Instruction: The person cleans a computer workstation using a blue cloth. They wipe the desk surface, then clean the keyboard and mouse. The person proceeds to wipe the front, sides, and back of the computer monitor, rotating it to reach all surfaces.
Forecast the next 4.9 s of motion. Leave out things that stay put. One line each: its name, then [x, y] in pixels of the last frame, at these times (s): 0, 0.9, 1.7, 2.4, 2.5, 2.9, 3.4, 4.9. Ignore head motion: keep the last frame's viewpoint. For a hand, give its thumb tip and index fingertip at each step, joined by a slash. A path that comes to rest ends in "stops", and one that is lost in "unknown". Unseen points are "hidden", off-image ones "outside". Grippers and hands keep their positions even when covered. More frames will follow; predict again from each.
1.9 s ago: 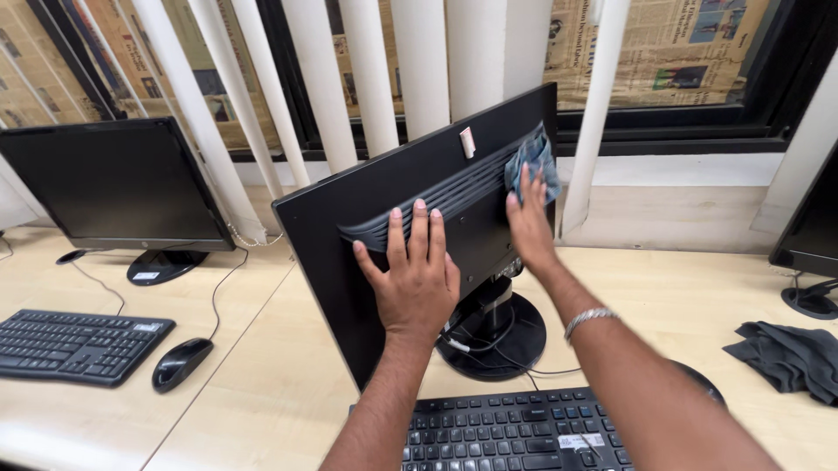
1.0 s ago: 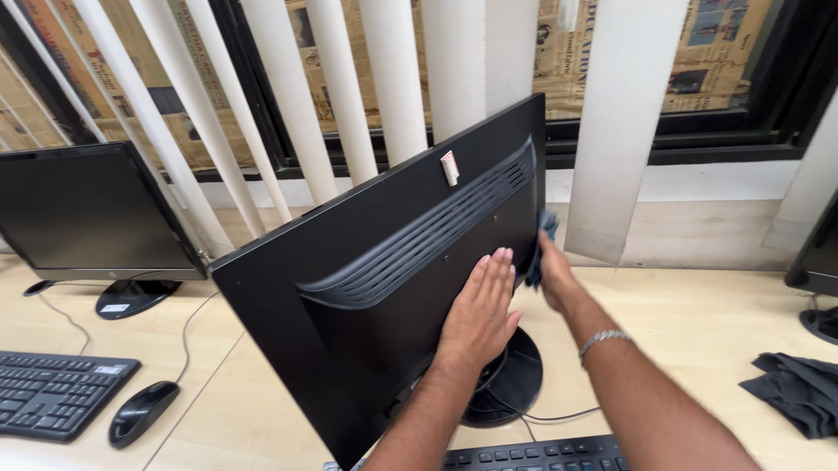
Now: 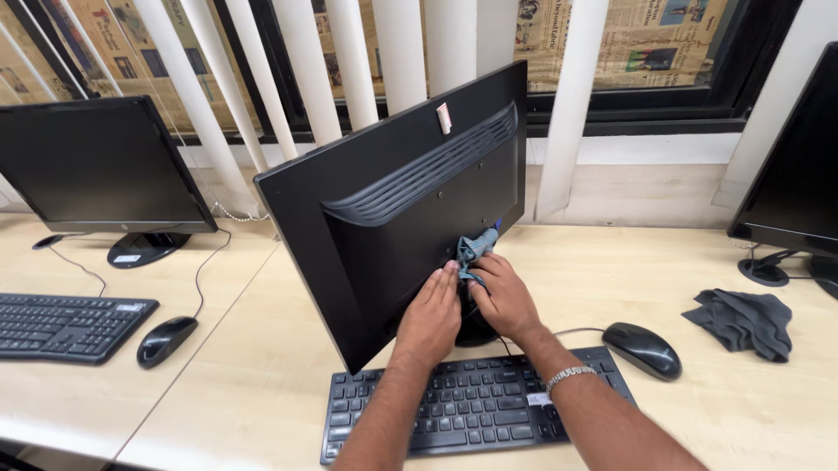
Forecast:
black HP monitor: [409, 216] [409, 216] [409, 216] [423, 230] [418, 238] [425, 286] [451, 288] [507, 200]
blue striped cloth: [474, 250] [492, 293] [472, 291] [445, 338] [446, 355] [491, 421] [533, 320] [773, 183]
left hand: [454, 309]/[451, 280] [459, 346]/[437, 321] [441, 347]/[440, 335] [330, 316]/[339, 315] [334, 330]/[352, 332] [358, 348]/[387, 352] [435, 320]/[442, 313] [481, 318]/[464, 292]
right hand: [472, 285]/[470, 275] [483, 319]/[497, 308] [484, 318]/[485, 302] [441, 361]/[432, 327] [425, 381]/[431, 335] [407, 422]/[460, 330] [439, 327]/[472, 285] [651, 208]/[736, 178]

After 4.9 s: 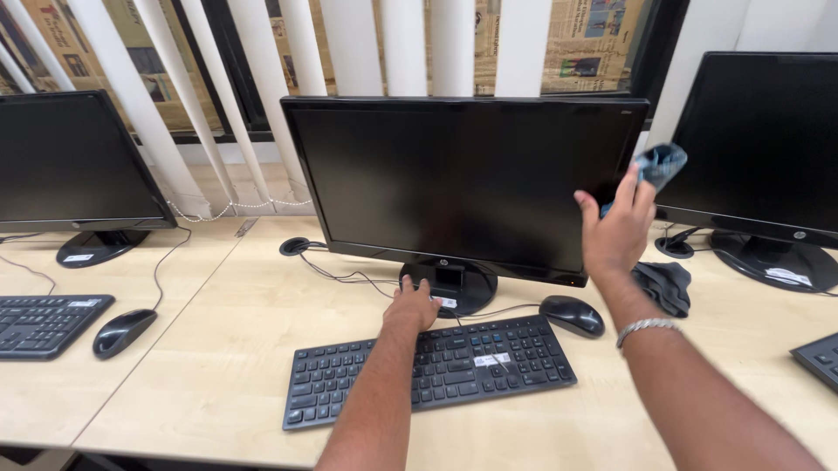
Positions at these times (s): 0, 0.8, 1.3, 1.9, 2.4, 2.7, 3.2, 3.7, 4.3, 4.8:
black HP monitor: [458, 190] [455, 169] [458, 162] [461, 158] stops
blue striped cloth: [657, 166] [602, 200] [592, 200] [513, 221] [465, 264] stops
left hand: [440, 299]/[424, 278] [422, 262]/[387, 242] [434, 265]/[394, 237] [431, 285]/[417, 260] [437, 299]/[397, 271] [440, 300]/[405, 258] [438, 296]/[405, 257] [437, 298]/[406, 261] [394, 223]/[362, 247] [386, 217]/[402, 232]
right hand: [576, 193]/[638, 166] [517, 240]/[594, 200] [519, 230]/[589, 189] [501, 272]/[490, 238] [498, 263]/[516, 249] [493, 264]/[509, 258] [495, 267]/[504, 254] [498, 266]/[504, 253] [515, 230]/[548, 236] [525, 221]/[520, 226]

